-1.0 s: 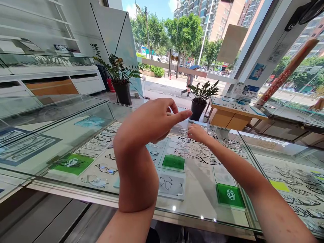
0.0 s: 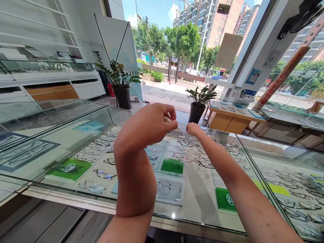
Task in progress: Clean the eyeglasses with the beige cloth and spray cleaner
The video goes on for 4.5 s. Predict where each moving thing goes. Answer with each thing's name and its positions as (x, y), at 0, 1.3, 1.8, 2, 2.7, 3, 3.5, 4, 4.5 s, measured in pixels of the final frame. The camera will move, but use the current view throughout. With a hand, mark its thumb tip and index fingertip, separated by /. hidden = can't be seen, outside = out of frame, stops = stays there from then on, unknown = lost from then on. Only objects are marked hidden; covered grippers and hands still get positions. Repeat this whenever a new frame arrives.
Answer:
thin metal-framed eyeglasses: hidden (211, 150) (212, 152) (214, 150) (216, 150) (219, 148) (224, 147) (222, 149) (240, 143)
beige cleaning cloth: hidden (201, 167) (205, 168) (204, 166) (203, 164) hidden hidden hidden (209, 164)
left hand: (176, 125)/(173, 127) (215, 147)/(210, 155) (217, 149)/(211, 151) (215, 148)/(210, 149) (214, 149)/(211, 149) (202, 139)/(202, 139) (204, 138)/(201, 135) (215, 156)/(217, 152) (213, 149)/(213, 145)
right hand: (185, 132)/(187, 129) (216, 153)/(210, 148) (219, 154)/(214, 149) (220, 150)/(219, 148) (224, 150)/(219, 152) (226, 150)/(223, 154) (231, 148)/(227, 151) (235, 148)/(230, 151) (249, 144)/(243, 145)

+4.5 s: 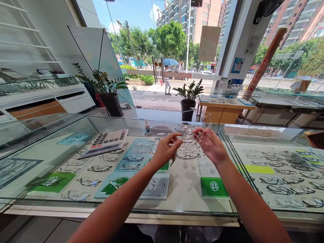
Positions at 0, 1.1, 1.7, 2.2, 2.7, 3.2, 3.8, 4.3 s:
thin metal-framed eyeglasses: (200, 131) (203, 133) (200, 132) (190, 140) (183, 148) (183, 149) (191, 147) (191, 147)
beige cleaning cloth: (174, 156) (184, 183) stops
small spray bottle: (147, 127) (147, 128) (146, 127) (171, 141) (169, 142) (171, 143) (176, 148) (177, 148)
left hand: (181, 141)/(183, 138) (157, 129)/(155, 128) (152, 126)/(148, 124) (171, 129)/(174, 140) (175, 138)/(173, 147) (178, 139)/(173, 147) (186, 149)/(178, 151) (186, 151)/(179, 151)
right hand: (206, 130)/(205, 133) (206, 131)/(205, 132) (202, 133)/(201, 134) (194, 138)/(194, 141) (183, 147)/(185, 150) (182, 147)/(184, 150) (192, 140)/(190, 144) (191, 140)/(191, 144)

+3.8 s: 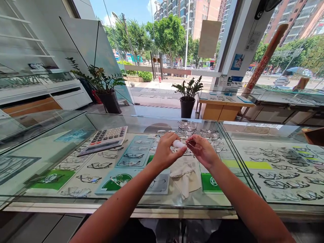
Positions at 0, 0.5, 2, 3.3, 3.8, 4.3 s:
thin metal-framed eyeglasses: (192, 143) (192, 143) (205, 133) (203, 134) (209, 122) (196, 110)
beige cleaning cloth: (184, 177) (184, 177) (184, 177) (185, 159) (180, 120) hidden
small spray bottle: (179, 144) (179, 144) hidden (136, 129) stops
left hand: (187, 146)/(179, 147) (187, 147)/(180, 147) (160, 130)/(158, 129) (185, 143)/(180, 148) (173, 101)/(176, 105) unknown
right hand: (194, 136)/(192, 140) (192, 136)/(192, 140) (207, 124)/(206, 127) (207, 126)/(205, 129) (218, 114)/(213, 119) (205, 97)/(201, 104)

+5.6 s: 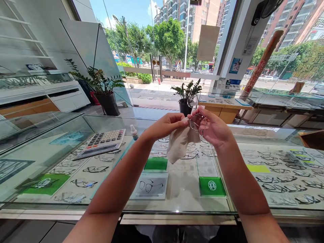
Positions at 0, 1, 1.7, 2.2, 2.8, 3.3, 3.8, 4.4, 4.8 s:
thin metal-framed eyeglasses: (197, 124) (198, 116) (196, 117) (194, 121) (196, 119) (194, 120) (192, 121) (187, 111) (183, 115)
beige cleaning cloth: (181, 141) (194, 135) (191, 134) (188, 129) (190, 130) (188, 129) (186, 128) (174, 121) (175, 119)
left hand: (190, 123)/(182, 128) (199, 118)/(191, 119) (197, 121)/(197, 122) (200, 120)/(197, 122) (198, 123)/(197, 124) (193, 115)/(192, 124) (192, 113)/(190, 122) (175, 101)/(178, 113) (180, 106)/(182, 115)
right hand: (199, 105)/(196, 112) (202, 103)/(200, 109) (199, 105)/(196, 112) (196, 107)/(192, 114) (198, 108)/(195, 111) (196, 109)/(194, 111) (193, 110)/(192, 112) (192, 116)/(193, 118) (186, 119)/(189, 122)

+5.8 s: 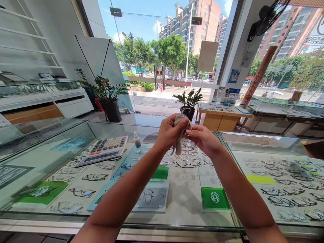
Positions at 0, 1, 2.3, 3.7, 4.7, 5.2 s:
thin metal-framed eyeglasses: (186, 124) (188, 120) (208, 123) (198, 129) (193, 122) (188, 122)
beige cleaning cloth: (180, 131) (183, 130) (174, 129) (190, 137) (185, 130) (172, 131)
left hand: (189, 119)/(186, 125) (183, 112)/(189, 119) (175, 117)/(170, 125) (200, 132)/(199, 130) (184, 114)/(189, 121) (179, 112)/(177, 122)
right hand: (185, 131)/(184, 132) (189, 126)/(188, 129) (208, 114)/(208, 116) (198, 117)/(197, 121) (198, 120)/(198, 126) (191, 126)/(193, 131)

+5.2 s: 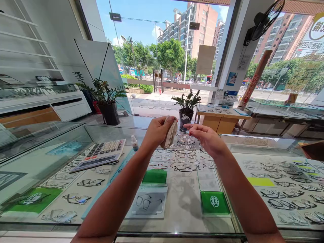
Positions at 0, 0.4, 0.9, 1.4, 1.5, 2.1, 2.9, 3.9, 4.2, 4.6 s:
beige cleaning cloth: (170, 134) (173, 132) (181, 133) (181, 130) (180, 131) (178, 133) (178, 130) (179, 133) (177, 128) (170, 128)
left hand: (177, 116)/(175, 125) (178, 115)/(173, 123) (183, 121)/(180, 125) (187, 128)/(181, 125) (186, 127)/(184, 126) (184, 123)/(180, 126) (187, 123)/(181, 128) (180, 116)/(180, 127) (172, 111)/(172, 120) (187, 130)/(181, 115)
right hand: (189, 130)/(192, 134) (187, 129)/(187, 133) (186, 130)/(188, 134) (187, 131)/(188, 134) (187, 131)/(188, 135) (187, 131)/(186, 134) (184, 135)/(185, 139) (185, 134)/(186, 137) (195, 127)/(195, 128) (199, 126)/(198, 130)

